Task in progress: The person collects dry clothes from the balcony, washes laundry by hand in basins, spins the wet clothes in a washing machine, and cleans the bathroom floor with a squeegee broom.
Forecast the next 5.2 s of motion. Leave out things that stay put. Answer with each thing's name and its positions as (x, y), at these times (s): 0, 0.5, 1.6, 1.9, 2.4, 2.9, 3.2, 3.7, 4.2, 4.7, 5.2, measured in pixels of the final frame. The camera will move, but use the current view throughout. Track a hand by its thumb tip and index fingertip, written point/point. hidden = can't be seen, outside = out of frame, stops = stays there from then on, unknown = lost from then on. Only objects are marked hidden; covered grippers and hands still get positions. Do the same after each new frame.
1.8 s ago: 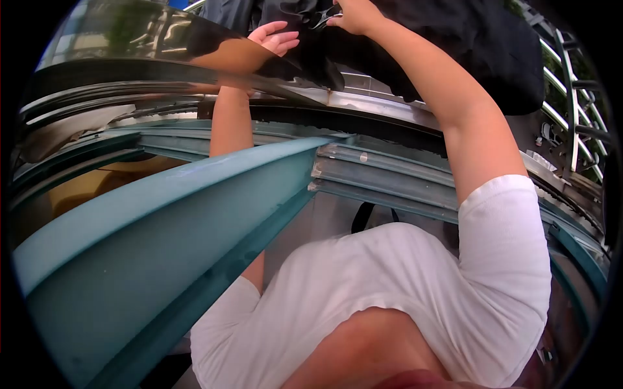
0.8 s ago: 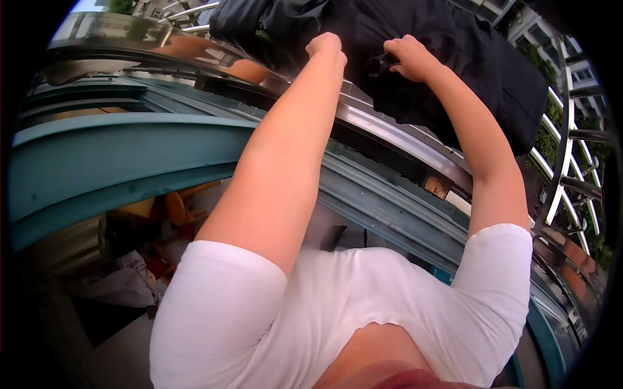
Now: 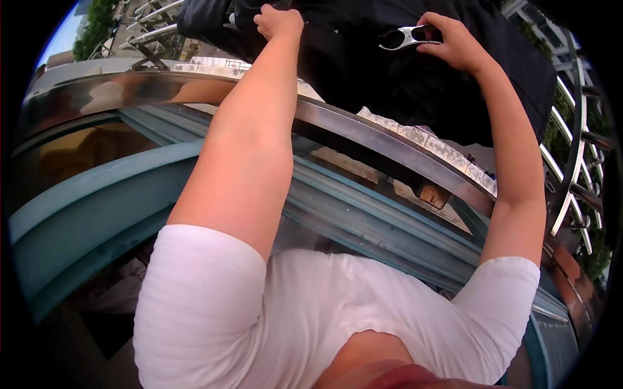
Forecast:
large metal clothes clip: (408, 37) (396, 47) (279, 15) (281, 11) (289, 15) (295, 18) (263, 37) stops
black garment: (375, 60) (379, 59) (360, 51) (359, 48) (371, 45) (374, 40) (184, 148) stops
left hand: (285, 10)/(266, 7) (296, 6)/outside (275, 31)/(289, 39) (288, 31)/(295, 39) (293, 26)/(297, 26) (274, 27)/(277, 30) (292, 42)/(298, 34) (316, 149)/(323, 145) (318, 203)/(324, 200) (304, 207)/(305, 196) (307, 210)/(309, 201)
right hand: (423, 48)/(421, 28) (409, 53)/(407, 35) outside (320, 5)/outside (302, 16)/(308, 15) (297, 41)/(297, 35) (325, 19)/(326, 7) (347, 11)/(357, 12) (271, 13)/(275, 14) unknown

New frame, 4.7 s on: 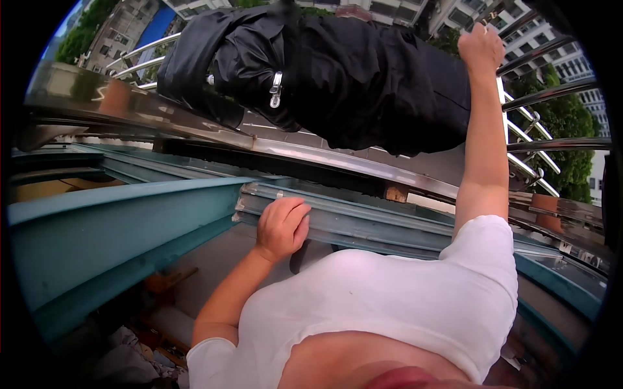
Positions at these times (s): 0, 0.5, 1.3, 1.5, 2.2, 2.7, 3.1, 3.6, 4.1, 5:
left hand: (306, 217)/(307, 207) (309, 219)/(311, 210) (325, 117)/(283, 66) (324, 60)/(334, 56) (298, 136)/(310, 125) (230, 285)/(228, 274) (219, 302)/(219, 297) (221, 306)/(222, 302) (227, 310)/(229, 305) (78, 282)/(73, 265)
right hand: (466, 33)/(475, 31) (511, 91)/(511, 92) (439, 170)/(444, 164) (437, 170)/(442, 164) (405, 221)/(410, 218) unknown

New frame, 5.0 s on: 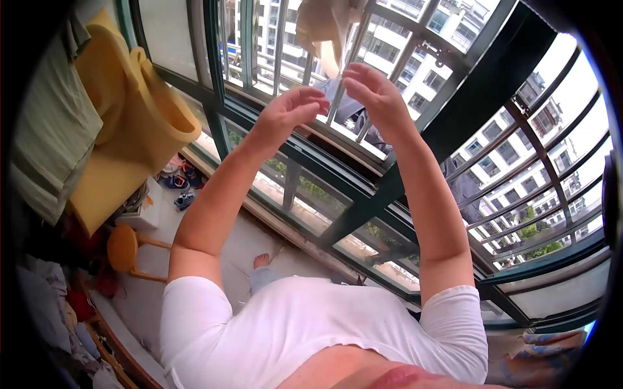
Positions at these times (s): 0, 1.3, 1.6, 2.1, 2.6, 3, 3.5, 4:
beige underwear: (324, 27) (317, 16) outside (272, 79) (313, 143) (312, 256) outside outside
large metal clothes clip: (356, 8) outside outside hidden hidden hidden hidden hidden
left hand: (317, 108)/(325, 98) outside outside (248, 36)/(268, 30) (284, 96)/(322, 90) (278, 246)/(343, 222) outside (301, 321)/(338, 327)
right hand: (350, 82)/(352, 68) outside outside unknown

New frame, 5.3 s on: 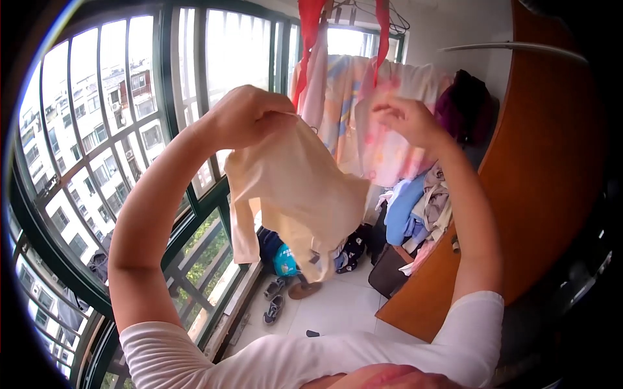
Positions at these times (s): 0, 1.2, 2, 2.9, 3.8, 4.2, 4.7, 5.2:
beige underwear: (297, 190) (326, 85) (335, 72) (356, 61) stops
left hand: (284, 118)/(290, 118) (333, 30)/(331, 23) (336, 26)/(333, 18) (395, 221)/(407, 214) outside outside (486, 347)/(500, 336) (527, 303)/(528, 309)
right hand: (381, 117)/(375, 107) (341, 12)/(343, 16) (350, 11)/(347, 15) (399, 132)/(392, 124) (316, 281)/(310, 282) (375, 335)/(367, 330) (465, 365)/(462, 358) (477, 348)/(476, 344)

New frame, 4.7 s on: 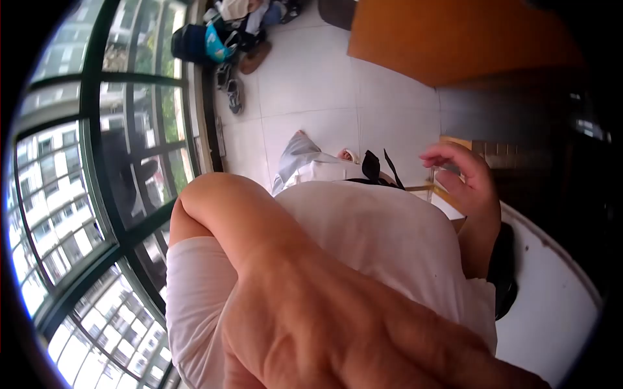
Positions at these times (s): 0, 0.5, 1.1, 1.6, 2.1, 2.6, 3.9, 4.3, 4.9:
right hand: (438, 176)/(430, 157) (469, 134)/(468, 124) (520, 173)/(515, 177) (541, 177)/(539, 175) (569, 159)/(567, 159) (571, 156)/(568, 156) (583, 155)/(581, 156) (586, 150)/(585, 151) (588, 152)/(588, 151)

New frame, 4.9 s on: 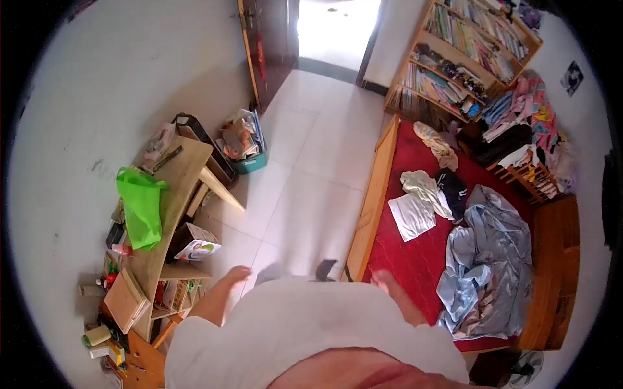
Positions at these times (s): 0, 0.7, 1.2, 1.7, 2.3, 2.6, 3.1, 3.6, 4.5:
left hand: (251, 271)/(253, 272) (303, 82)/(305, 85) (282, 102)/(282, 109) (303, 36)/(303, 39) (307, 35)/(306, 37) (318, 11)/(318, 13) (327, 6)/(327, 7) outside outside
right hand: (371, 277)/(369, 278) (383, 166)/(384, 168) (368, 74)/(368, 76) (361, 55)/(361, 56) (349, 18)/(349, 19) (356, 22)/(357, 24) (364, 17)/(364, 18) (365, 5)/(365, 6) outside

